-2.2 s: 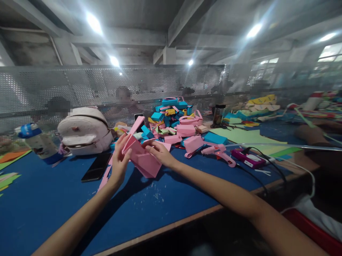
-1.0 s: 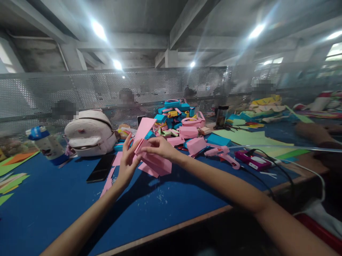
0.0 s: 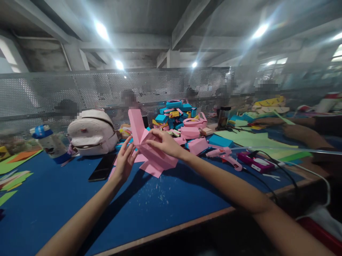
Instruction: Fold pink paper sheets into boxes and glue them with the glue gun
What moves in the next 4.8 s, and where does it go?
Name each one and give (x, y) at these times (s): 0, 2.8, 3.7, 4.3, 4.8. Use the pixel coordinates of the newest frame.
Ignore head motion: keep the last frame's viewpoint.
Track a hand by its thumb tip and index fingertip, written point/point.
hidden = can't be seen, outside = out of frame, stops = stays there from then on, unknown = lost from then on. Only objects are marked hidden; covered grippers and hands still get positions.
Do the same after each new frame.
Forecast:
creased pink paper sheet: (150, 151) (148, 156) (150, 151) (152, 148) (143, 163)
left hand: (133, 144)/(133, 136) (131, 151)/(136, 149) (136, 148)/(144, 147) (140, 150)/(142, 148) unknown
right hand: (146, 142)/(149, 142) (162, 141)/(162, 139) (159, 145)/(159, 142) (163, 141)/(160, 139) (145, 163)/(144, 166)

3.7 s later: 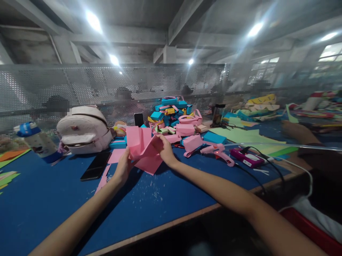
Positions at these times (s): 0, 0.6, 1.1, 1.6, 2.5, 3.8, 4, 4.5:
creased pink paper sheet: (144, 149) (146, 146) (137, 162) (159, 167) (137, 144) (151, 174) (151, 174) (148, 172)
right hand: (153, 143)/(153, 140) (157, 138)/(155, 137) (138, 161)/(137, 164) (141, 156)/(137, 153) (153, 141)/(147, 140) (173, 165)/(165, 166) stops

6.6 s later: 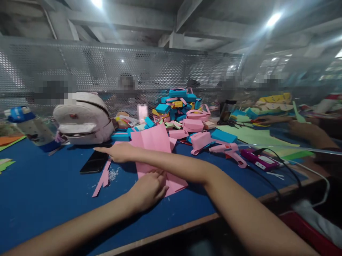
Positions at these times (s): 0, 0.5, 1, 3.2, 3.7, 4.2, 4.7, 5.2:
left hand: (167, 186)/(169, 182) (165, 184)/(170, 180) (166, 188)/(172, 174) (168, 187)/(173, 175) (169, 186)/(176, 174) (168, 187)/(174, 173) (162, 185)/(169, 177) (164, 183)/(172, 169)
right hand: (112, 156)/(96, 150) (96, 154)/(110, 136) (88, 163)/(110, 141) (105, 146)/(111, 142) unknown

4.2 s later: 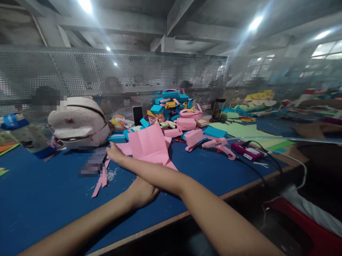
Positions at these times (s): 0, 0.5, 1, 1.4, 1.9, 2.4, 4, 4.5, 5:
creased pink paper sheet: (151, 154) (152, 155) (155, 155) (156, 157) (155, 158) (157, 157) (164, 152) (160, 159) (169, 172)
left hand: (164, 181)/(170, 168) (159, 180)/(165, 173) (160, 179)/(167, 166) (148, 161)/(151, 156) (142, 159)/(137, 157) (150, 155)/(139, 142) (118, 132)/(135, 134) (143, 148)/(148, 147) (150, 153)/(154, 151)
right hand: (106, 148)/(106, 142) (124, 151)/(112, 152) (163, 144)/(162, 147) (167, 156)/(171, 158) (171, 158)/(173, 161) (170, 159)/(173, 162) (166, 133)/(171, 136) (164, 141)/(166, 142) (162, 154)/(163, 152)

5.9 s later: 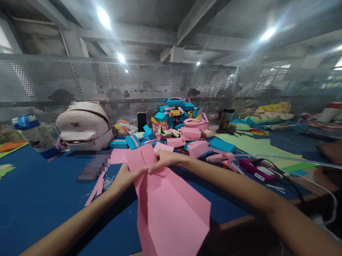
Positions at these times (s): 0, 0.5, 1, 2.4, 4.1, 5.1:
creased pink paper sheet: (165, 201) (159, 201) (158, 202) (164, 202) (163, 181) (159, 181)
left hand: (148, 167)/(147, 163) (146, 165)/(145, 162) (146, 166)/(145, 163) (143, 166)/(135, 152) unknown
right hand: (150, 174)/(153, 169) (146, 174)/(151, 170) (147, 174)/(153, 172) (177, 179)/(167, 186) (165, 173)/(160, 175) (165, 185)/(155, 171)

